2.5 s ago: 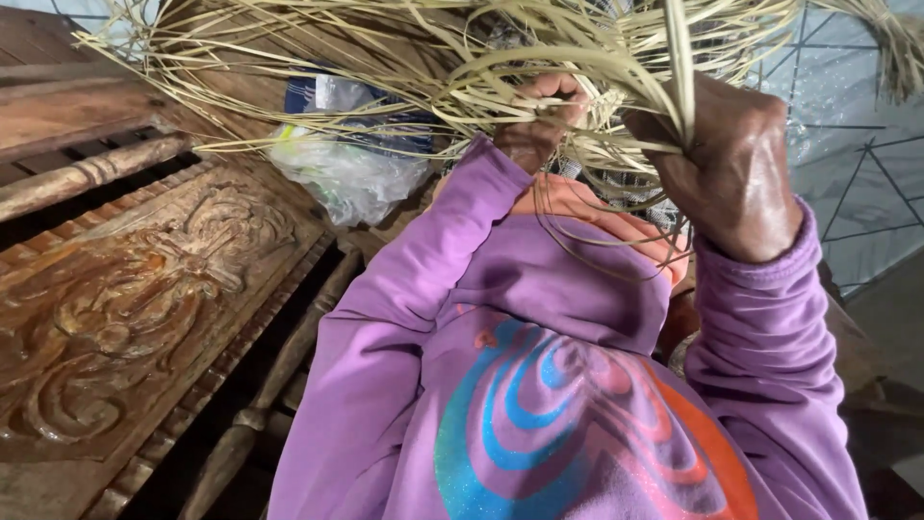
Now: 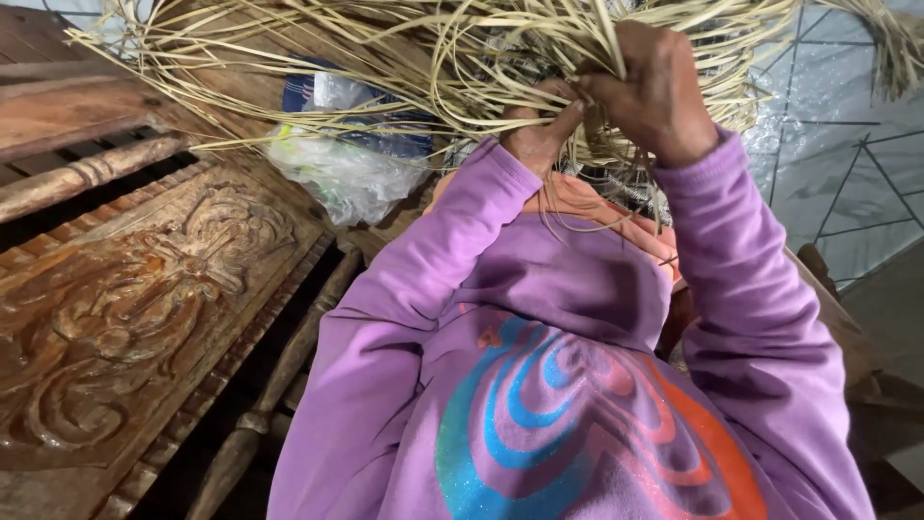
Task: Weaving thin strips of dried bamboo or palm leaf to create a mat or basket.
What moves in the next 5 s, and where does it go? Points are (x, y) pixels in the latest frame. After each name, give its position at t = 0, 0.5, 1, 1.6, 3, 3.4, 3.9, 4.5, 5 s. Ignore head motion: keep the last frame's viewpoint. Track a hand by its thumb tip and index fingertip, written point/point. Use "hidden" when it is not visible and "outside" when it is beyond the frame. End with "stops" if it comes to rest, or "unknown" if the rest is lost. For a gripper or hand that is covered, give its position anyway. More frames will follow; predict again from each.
partly woven palm leaf mat with long loose strips: (580, 87) (580, 86) (577, 84) (597, 103) (604, 101) (607, 93) (615, 90) (557, 83) (570, 24)
left hand: (587, 102)/(582, 104) (557, 85)/(564, 81) (563, 79)/(545, 90) (554, 83)/(561, 90) (604, 108)/(555, 85) (605, 116)/(601, 141) (604, 103)/(598, 88) (626, 114)/(620, 85) (536, 32)/(581, 54)
right hand: (584, 72)/(591, 78) (554, 126)/(545, 92) (585, 78)/(615, 86) (619, 181)/(627, 172) (583, 134)/(590, 130) (599, 145)/(605, 152) (613, 137)/(614, 131) (530, 106)/(538, 97) (614, 53)/(632, 59)

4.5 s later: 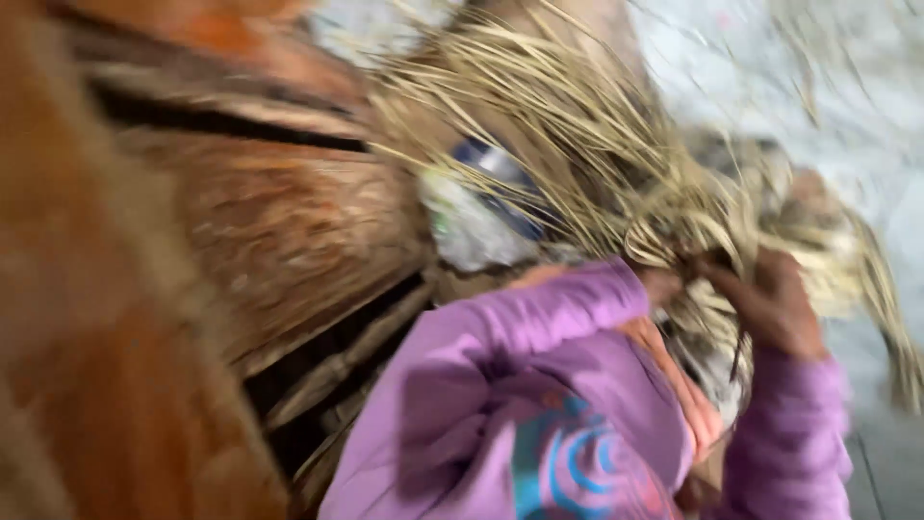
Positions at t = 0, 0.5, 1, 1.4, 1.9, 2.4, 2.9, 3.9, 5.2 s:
partly woven palm leaf mat with long loose strips: (686, 238) (733, 209) (706, 210) (691, 230) (691, 238) (689, 235) (692, 240) (757, 242) (745, 274)
left hand: (711, 283)/(714, 258) (704, 202)/(724, 231) (660, 205)/(703, 222) (676, 229)/(675, 248) (632, 262)/(675, 268) (639, 267)/(676, 263) (696, 269)/(701, 262) (706, 217)/(717, 219) (669, 246)/(702, 258)
right hand: (708, 260)/(710, 255) (761, 247)/(771, 257) (729, 283)/(733, 262) (717, 290)/(721, 269) (714, 308)/(713, 294) (715, 274)/(711, 257) (718, 286)/(714, 278) (747, 290)/(757, 286) (732, 303)/(745, 297)

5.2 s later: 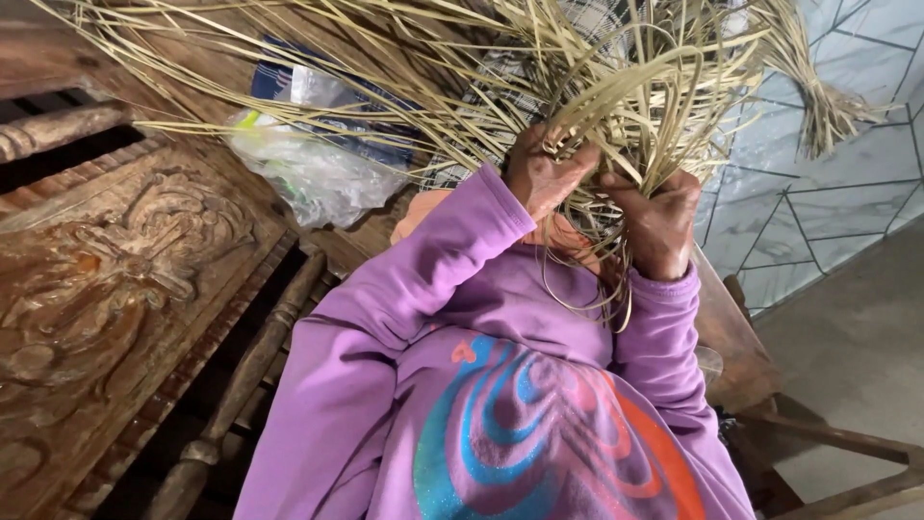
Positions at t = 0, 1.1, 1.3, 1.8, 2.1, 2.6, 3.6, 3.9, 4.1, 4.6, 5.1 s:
partly woven palm leaf mat with long loose strips: (606, 130) (602, 122) (604, 122) (601, 128) (602, 124) (602, 122) (613, 122) (614, 137) (617, 137) (613, 140) (582, 160)
left hand: (527, 122)/(566, 123) (585, 134)/(593, 123) (558, 119)/(575, 105) (578, 141)/(599, 122) (556, 129)/(595, 142) (540, 118)/(589, 131) (599, 151)/(592, 134) (598, 145)/(592, 133) (611, 150)/(601, 141) (599, 101)/(600, 100) (551, 65)/(537, 89)
right hand: (593, 173)/(605, 160) (653, 125)/(655, 110) (617, 121)/(615, 124) (613, 120)/(651, 90) (603, 111)/(616, 109) (606, 109)/(618, 111) (685, 203)/(702, 204) (808, 227)/(845, 236) (804, 323)/(786, 280) (557, 202)/(594, 179) (571, 200)/(581, 207)

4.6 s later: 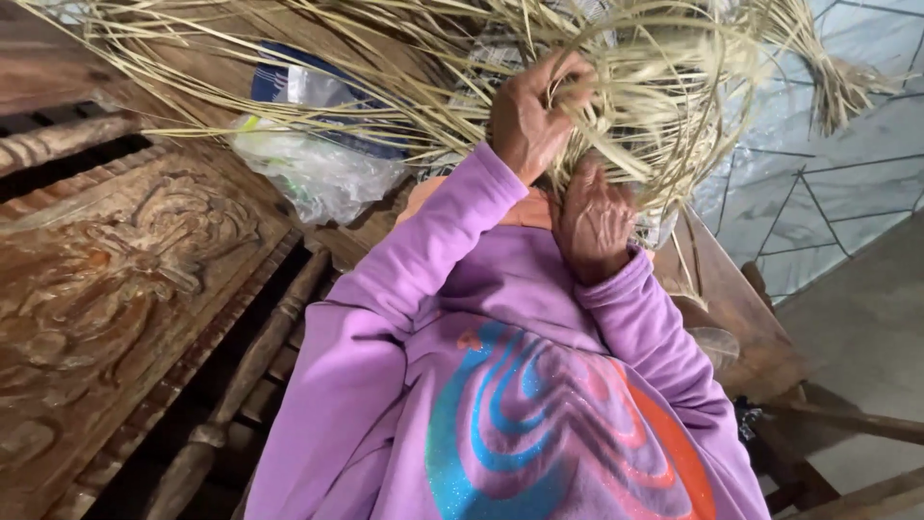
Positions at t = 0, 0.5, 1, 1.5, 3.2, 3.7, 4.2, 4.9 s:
partly woven palm leaf mat with long loose strips: (599, 118) (570, 140) (583, 128) (598, 111) (603, 106) (604, 108) (604, 111) (601, 117)
left hand: (581, 79)/(582, 78) (528, 44)/(517, 68) (482, 40)/(480, 71) (580, 94)/(545, 129) (582, 122)/(591, 109) (523, 102)/(595, 114) (525, 104)/(579, 120) (510, 103)/(575, 114)
right hand: (549, 185)/(585, 160) (565, 184)/(576, 190) (572, 189)/(585, 184) (599, 166)/(597, 170) (645, 127)/(636, 115) (629, 125)/(612, 144) (456, 318)/(375, 247) (686, 85)/(659, 95)

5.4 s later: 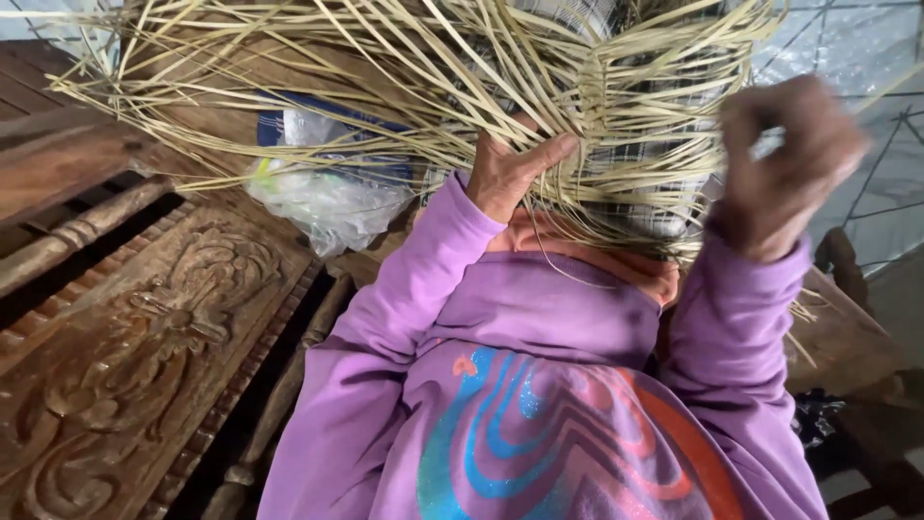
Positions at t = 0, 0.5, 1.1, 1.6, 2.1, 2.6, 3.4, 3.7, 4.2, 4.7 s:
partly woven palm leaf mat with long loose strips: (585, 123) (595, 95) (595, 105) (597, 102) (592, 116) (591, 121) (574, 131) (573, 127) (569, 132) (564, 143)
left hand: (535, 155)/(566, 141) (576, 162)/(574, 135) (494, 125)/(574, 125) (496, 111)/(573, 115) (512, 116)/(571, 124) (522, 124)/(577, 133) (556, 147)/(550, 123) (560, 136)/(558, 129) (552, 131)/(532, 115) (528, 113)/(535, 108)
right hand: (752, 96)/(734, 114) (629, 94)/(634, 100) outside/(915, 129) (320, 300)/(338, 312) (603, 165)/(602, 166) (594, 147)/(616, 136) (575, 150)/(596, 138) (570, 142)/(588, 116) (563, 153)/(594, 128) (548, 155)/(588, 133)

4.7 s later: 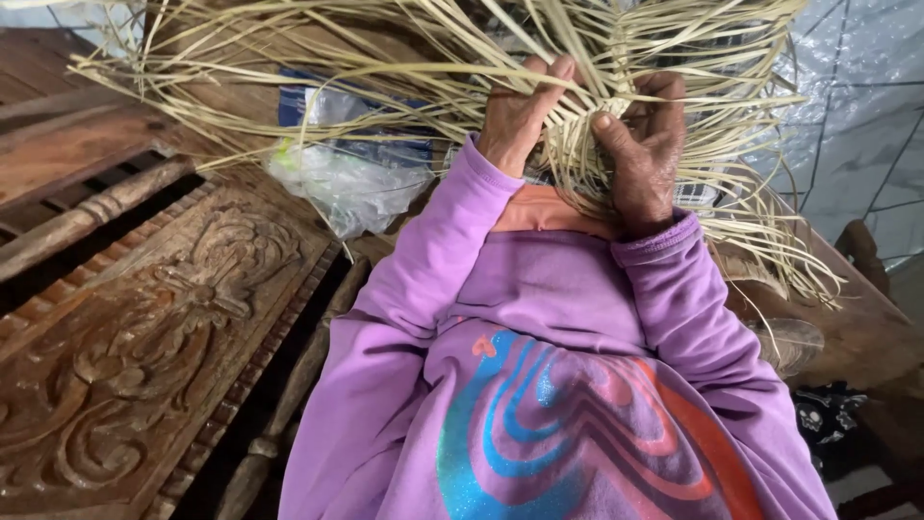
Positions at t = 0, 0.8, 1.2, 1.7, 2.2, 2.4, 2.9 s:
partly woven palm leaf mat with long loose strips: (606, 104) (599, 100) (582, 92) (572, 96) (592, 86) (580, 92) (568, 94)
left hand: (569, 73)/(573, 71) (565, 94)/(560, 114) (533, 73)/(531, 99) (495, 121)/(499, 131) (568, 71)/(568, 82) (540, 83)/(525, 88) (506, 87)/(494, 103)
right hand: (593, 113)/(635, 90) (608, 111)/(645, 75) (540, 132)/(628, 58) (546, 131)/(631, 61) (539, 124)/(619, 57) (541, 138)/(621, 61) (534, 128)/(618, 56)

